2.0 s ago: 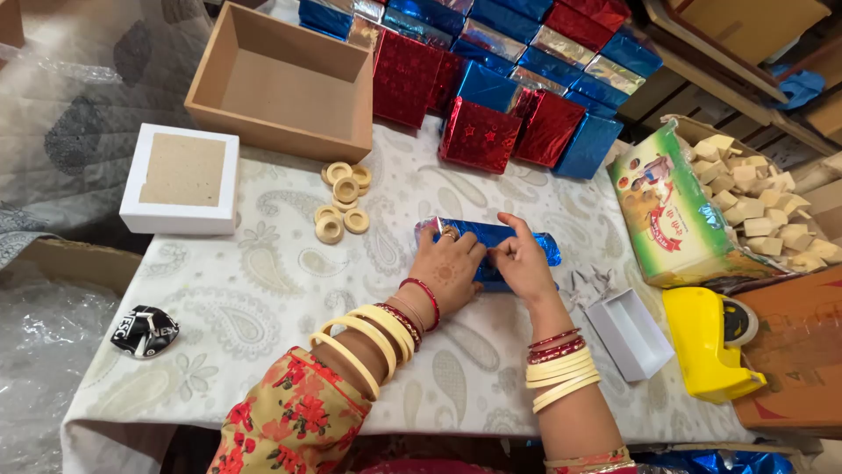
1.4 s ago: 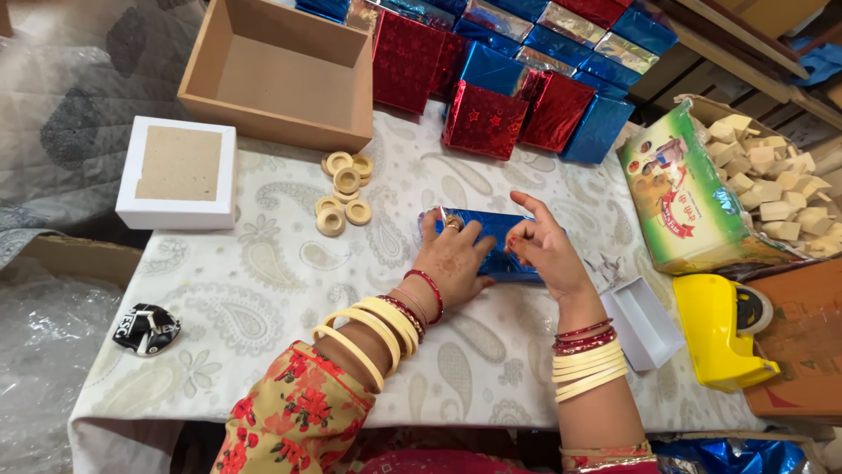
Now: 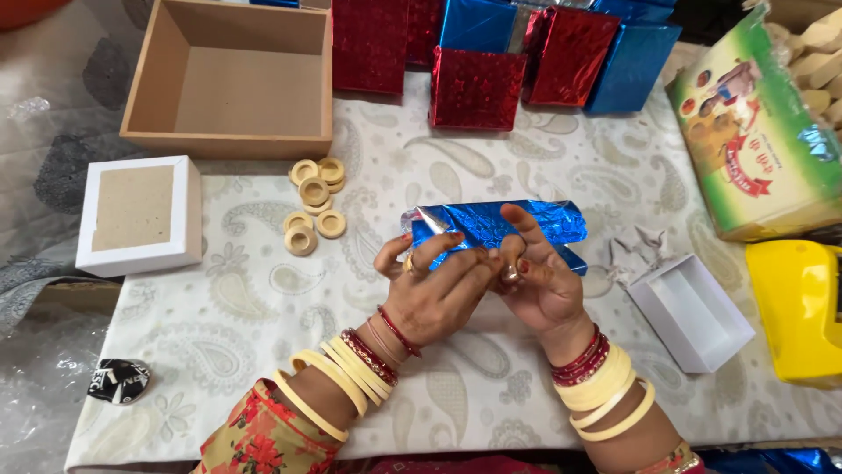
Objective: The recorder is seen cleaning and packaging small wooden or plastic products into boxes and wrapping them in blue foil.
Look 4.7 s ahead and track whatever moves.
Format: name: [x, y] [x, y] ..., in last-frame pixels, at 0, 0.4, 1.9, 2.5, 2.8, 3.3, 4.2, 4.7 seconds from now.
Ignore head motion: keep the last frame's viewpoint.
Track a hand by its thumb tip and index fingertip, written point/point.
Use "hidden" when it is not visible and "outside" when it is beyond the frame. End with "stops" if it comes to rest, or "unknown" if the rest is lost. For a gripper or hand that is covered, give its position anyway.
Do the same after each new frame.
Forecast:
box wrapped in blue foil: [495, 234] [495, 234] [495, 234] [502, 237] [509, 242] [511, 245] [501, 247] [495, 245]
left hand: [485, 272]/[490, 264] [473, 270]/[487, 263] [473, 247]/[476, 249] [482, 269]/[477, 263] [483, 268]/[477, 265] [481, 260]/[465, 265] [461, 253]/[430, 266] [426, 237]/[415, 227]
right hand: [525, 265]/[505, 211] [523, 263]/[493, 212] [516, 256]/[513, 216] [527, 263]/[515, 251] [503, 270]/[508, 266] [496, 264]/[506, 266] [529, 269]/[505, 263] [527, 265]/[494, 260]

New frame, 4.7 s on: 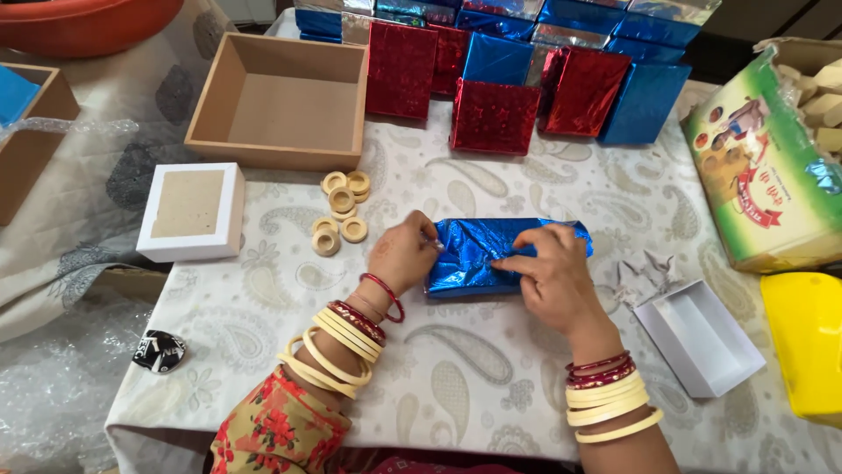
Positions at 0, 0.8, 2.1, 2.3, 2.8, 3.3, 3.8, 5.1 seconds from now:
box wrapped in blue foil: [500, 254] [482, 300] [485, 279] [488, 282] [487, 279] [484, 278] [482, 279] [473, 282]
left hand: [438, 245]/[428, 237] [433, 239]/[384, 256] [490, 268]/[466, 202] [488, 274]/[467, 204] [487, 279]/[471, 205] [492, 270]/[464, 206] [487, 261]/[459, 213] [479, 266]/[455, 223]
right hand: [527, 273]/[496, 266] [518, 261]/[519, 260] [567, 269]/[580, 247] [551, 266]/[559, 250] [545, 270]/[547, 269] [544, 279]/[590, 196] [507, 260]/[526, 215] [500, 273]/[502, 207]

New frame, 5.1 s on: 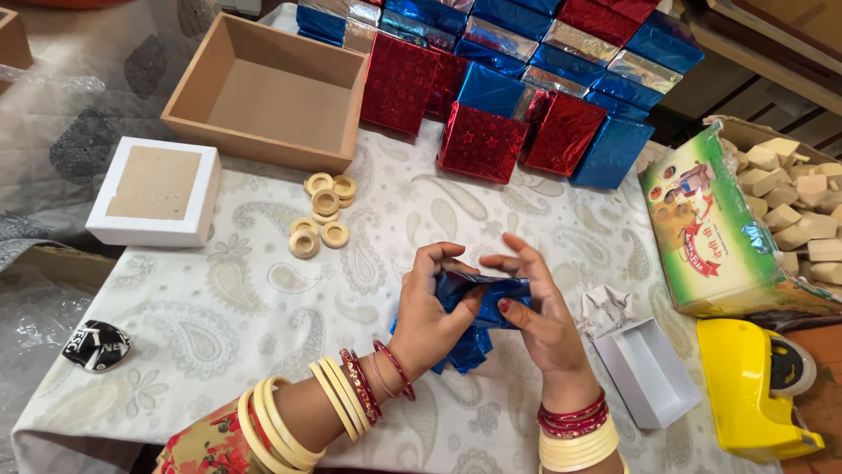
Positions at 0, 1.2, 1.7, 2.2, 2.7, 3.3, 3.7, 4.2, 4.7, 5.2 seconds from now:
left hand: [476, 294]/[458, 249] [479, 285]/[481, 268] [462, 313]/[478, 281] [460, 301]/[471, 279] [459, 289]/[465, 278] [464, 277]/[447, 250] [462, 273]/[458, 236] [463, 284]/[462, 255] [457, 280]/[453, 242] [455, 281]/[447, 231]
right hand: [500, 304]/[504, 239] [509, 293]/[506, 267] [507, 302]/[508, 287] [511, 312]/[512, 292] [508, 297]/[514, 289] [504, 297]/[507, 293] [666, 327]/[665, 315] outside [807, 429]/[804, 432] [825, 465]/outside

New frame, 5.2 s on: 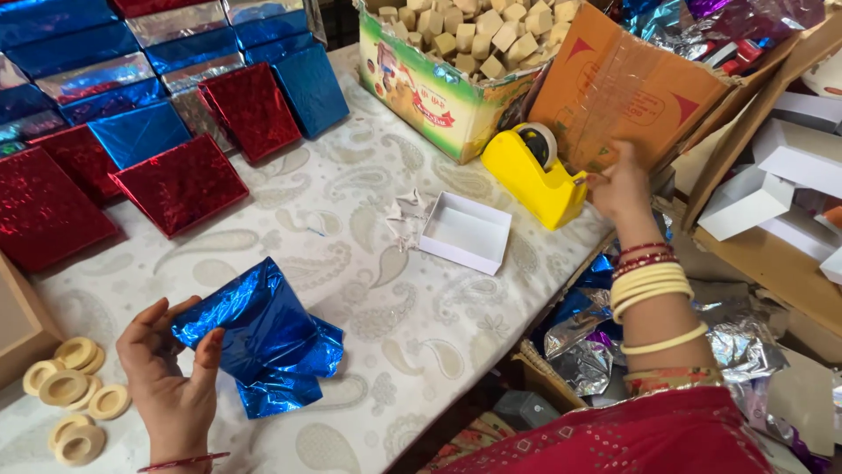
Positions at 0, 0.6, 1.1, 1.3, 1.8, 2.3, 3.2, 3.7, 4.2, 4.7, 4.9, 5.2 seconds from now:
box wrapped in blue foil: [258, 332] [272, 340] [289, 331] [295, 328] [281, 330] [272, 333] [272, 329] [275, 322] [264, 323] [282, 317] [285, 316] [289, 311]
left hand: [219, 333]/[160, 305] [259, 333]/[200, 316] [306, 345]/[254, 331] [309, 344]/[257, 332] [284, 341]/[224, 326] [280, 339]/[219, 326] [256, 331]/[208, 297] [263, 325]/[202, 292] [261, 320]/[164, 304] [292, 325]/[246, 309] [306, 331]/[255, 311] [311, 333]/[257, 312]
right hand: [587, 180]/[612, 145] [554, 203]/[559, 195] [325, 285]/[319, 219] [325, 294]/[314, 225] [307, 284]/[316, 239] [498, 184]/[506, 163] [560, 156]/[558, 157] [573, 196]/[603, 175] [575, 180]/[579, 177] [330, 312]/[319, 264] [303, 313]/[297, 265] [296, 317]/[304, 253]

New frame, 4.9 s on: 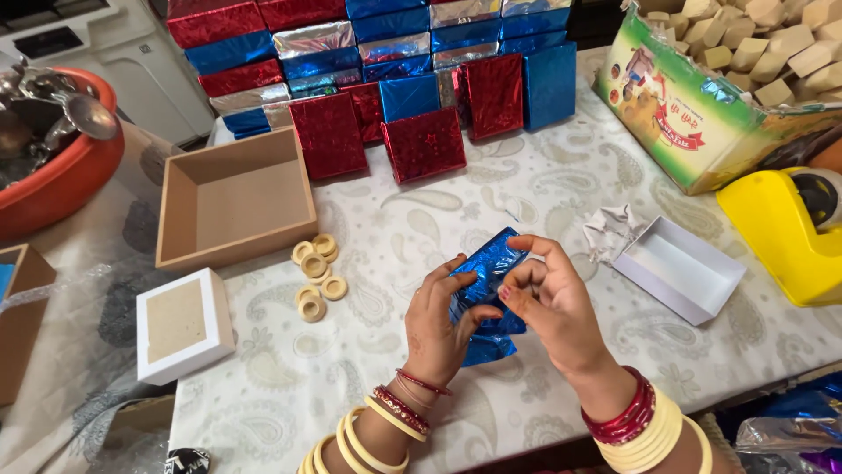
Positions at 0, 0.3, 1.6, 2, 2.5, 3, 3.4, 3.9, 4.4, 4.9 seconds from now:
box wrapped in blue foil: [487, 287] [489, 284] [459, 274] [436, 243] [443, 273] [440, 276] [451, 271] [453, 271] [448, 267] [446, 271]
left hand: [498, 307]/[466, 273] [501, 310]/[467, 274] [472, 299]/[427, 233] [415, 254]/[404, 234] [425, 267]/[410, 246] [441, 290]/[415, 243] [460, 299]/[425, 239] [446, 272]/[412, 243] [434, 267]/[403, 246] [438, 273]/[408, 248]
right hand: [504, 290]/[510, 247] [493, 292]/[514, 238] [479, 291]/[443, 236] [467, 256]/[466, 160] [467, 257]/[449, 199] [471, 248]/[458, 219] [463, 251]/[454, 232] [495, 214]/[464, 209] [496, 239]/[454, 221] [451, 260]/[431, 253]

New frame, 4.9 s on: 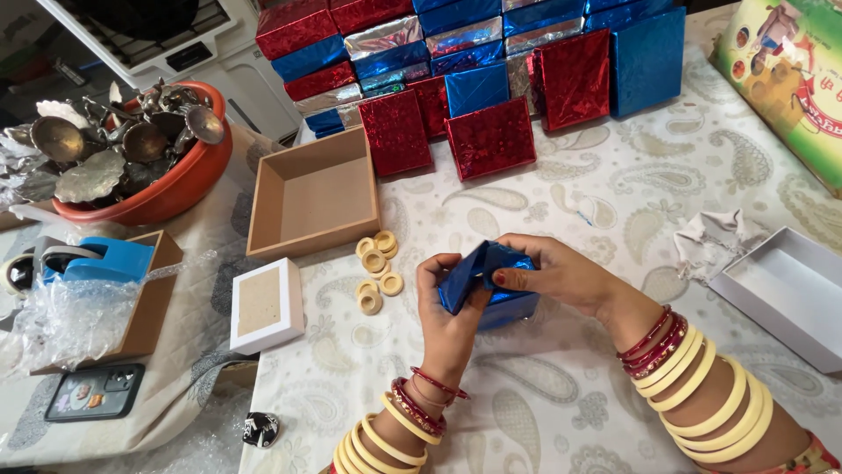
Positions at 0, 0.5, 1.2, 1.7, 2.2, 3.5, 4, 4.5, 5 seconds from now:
left hand: [486, 288]/[456, 260] [390, 272]/[403, 271] [422, 260]/[427, 247] [462, 271]/[459, 263] [462, 283]/[466, 253] [504, 301]/[491, 276] [494, 289]/[477, 264] [490, 288]/[473, 277] [482, 289]/[469, 269]
right hand: [496, 278]/[480, 266] [492, 284]/[483, 278] [492, 281]/[482, 276] [492, 279]/[482, 274] [495, 277]/[486, 271] [529, 241]/[515, 234] [515, 319]/[487, 242] [528, 300]/[499, 245] [537, 294]/[514, 262]

